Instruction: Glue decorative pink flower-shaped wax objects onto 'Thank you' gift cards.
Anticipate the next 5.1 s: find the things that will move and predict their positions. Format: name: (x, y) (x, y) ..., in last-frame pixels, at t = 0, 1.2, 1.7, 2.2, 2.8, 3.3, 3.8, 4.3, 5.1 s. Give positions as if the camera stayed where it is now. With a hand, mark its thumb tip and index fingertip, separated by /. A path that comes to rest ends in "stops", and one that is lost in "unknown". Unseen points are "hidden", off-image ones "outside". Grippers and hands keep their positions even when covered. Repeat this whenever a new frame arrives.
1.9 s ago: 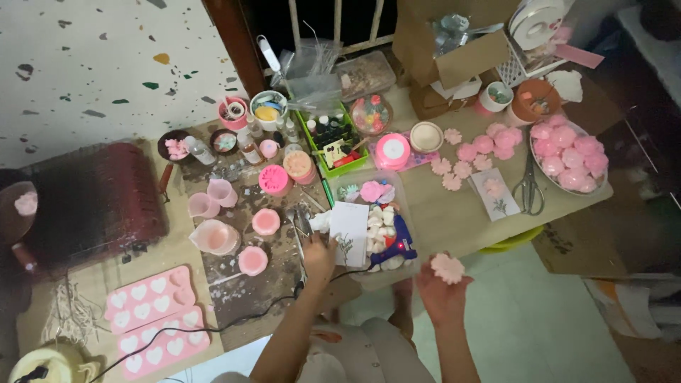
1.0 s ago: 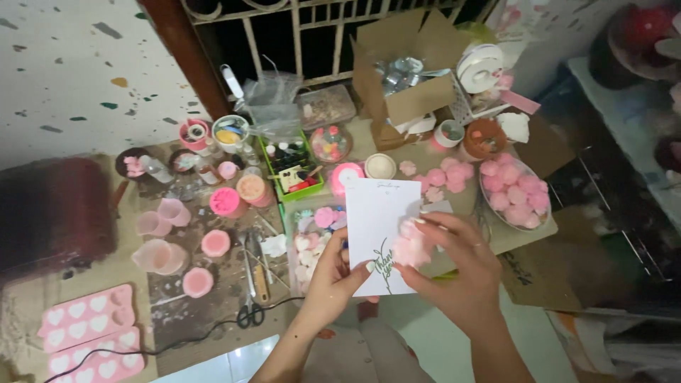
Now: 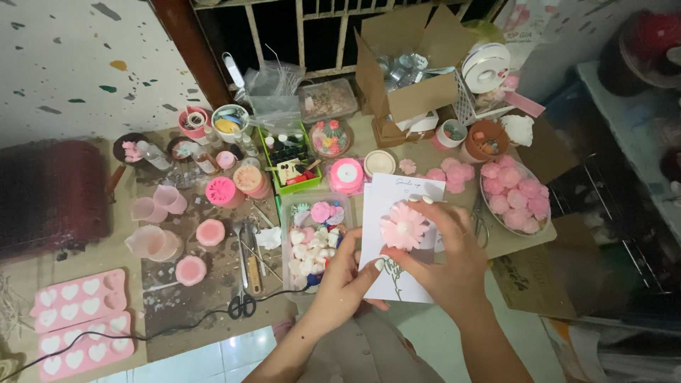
stack of white Thank you cards: (400, 238) (391, 254) (386, 259) (382, 261) (375, 254) (396, 271) (403, 241) stops
white Thank you card: (400, 238) (394, 254) (392, 259) (392, 259) (407, 241) (445, 225) (446, 224) (448, 216) (448, 216)
white Thank you card: hidden hidden hidden hidden (375, 254) (396, 271) (403, 241) stops
pale pink wax flower: (404, 227) (395, 235) (394, 242) (393, 246) (411, 234) (444, 219) (446, 222) (447, 213) (447, 213)
blue hot glue gun: (339, 264) (339, 264) (339, 264) (339, 264) (339, 264) (339, 264) (346, 256) (346, 266) (384, 263)
left hand: (377, 265)/(376, 233) (380, 264)/(382, 237) (377, 265)/(381, 240) (375, 265)/(381, 244) (364, 257)/(368, 238) (387, 271)/(380, 265) (356, 278)/(348, 254) (338, 286)/(338, 263) (335, 206)/(337, 200)
right hand: (388, 250)/(420, 205) (391, 260)/(408, 209) (424, 229)/(423, 206) (422, 232)/(425, 217) (420, 239)/(425, 216) (450, 223)/(447, 206) (436, 226)/(442, 217) (387, 274)/(385, 258) (360, 317)/(346, 305)

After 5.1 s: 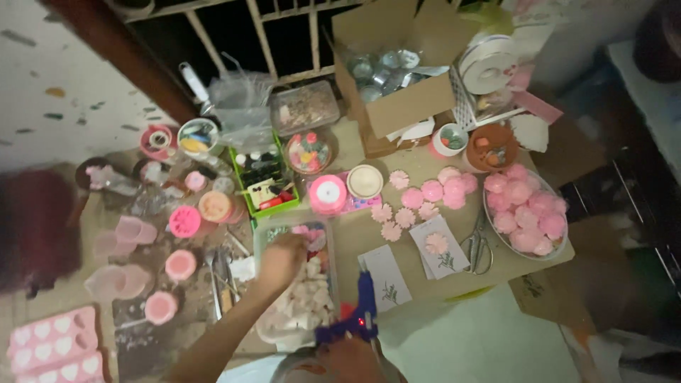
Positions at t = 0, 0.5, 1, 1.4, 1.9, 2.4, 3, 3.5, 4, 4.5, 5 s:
pale pink wax flower: (382, 213) (359, 208) (329, 203) (151, 348) outside outside outside outside outside outside outside
blue hot glue gun: (360, 312) (362, 317) (364, 324) (304, 317) (273, 334) (268, 350) (258, 358) (248, 372) (254, 379) outside (244, 382)
left hand: (303, 248)/(306, 241) (393, 219)/(397, 211) (325, 211)/(328, 196) (118, 356)/(171, 305) outside/(138, 358) outside/(134, 367) outside/(144, 360) outside/(144, 355) outside/(134, 357) outside/(138, 355) outside/(139, 366)

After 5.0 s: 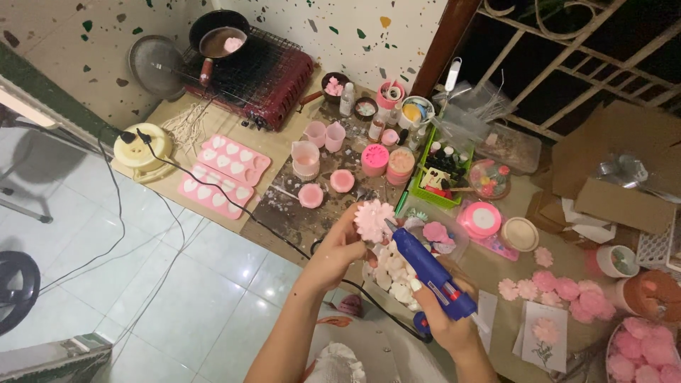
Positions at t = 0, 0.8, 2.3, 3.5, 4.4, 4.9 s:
stack of white Thank you cards: (485, 317) (485, 317) (485, 317) (476, 320) outside outside
white Thank you card: (485, 317) (485, 317) (485, 317) (476, 320) outside outside
pale pink wax flower: (375, 220) (325, 212) (490, 328) (628, 382) outside outside
blue hot glue gun: (430, 274) (430, 237) (342, 228) stops
left hand: (368, 251)/(383, 207) (325, 240)/(329, 202) (479, 312)/(495, 322) (462, 328)/(456, 321) outside/(627, 342) outside/(629, 345)
right hand: (418, 286)/(420, 280) (422, 244)/(416, 239) (505, 357)/(491, 310) outside/(632, 367) outside outside

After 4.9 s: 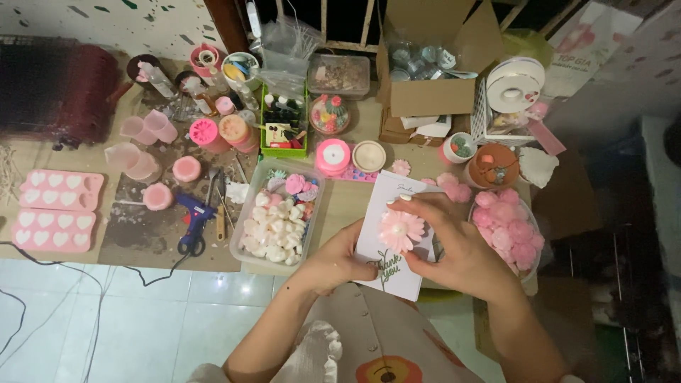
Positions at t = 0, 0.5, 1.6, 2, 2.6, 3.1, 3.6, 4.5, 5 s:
stack of white Thank you cards: (396, 236) (392, 241) (389, 237) (388, 239) (387, 243) (385, 245) (383, 243) (297, 227) (267, 247)
white Thank you card: (396, 236) (392, 240) (390, 236) (388, 239) (387, 243) (387, 245) (383, 243) (407, 232) (368, 255)
pale pink wax flower: (401, 229) (396, 230) (393, 227) (392, 228) (392, 235) (390, 236) (384, 233) (408, 222) (367, 249)
left hand: (376, 272)/(392, 223) (375, 276)/(392, 227) (371, 268)/(388, 227) (373, 272)/(388, 229) (371, 274)/(387, 234) (369, 275)/(385, 236) (370, 270)/(382, 231) (293, 242)/(292, 225) (264, 258)/(263, 242)
right hand: (409, 255)/(399, 206) (405, 254)/(397, 203) (395, 249)/(401, 191) (415, 238)/(423, 192) (422, 221)/(428, 199) (419, 224)/(427, 204) (397, 237)/(397, 216) (408, 228)/(411, 215) (368, 252)/(375, 243)

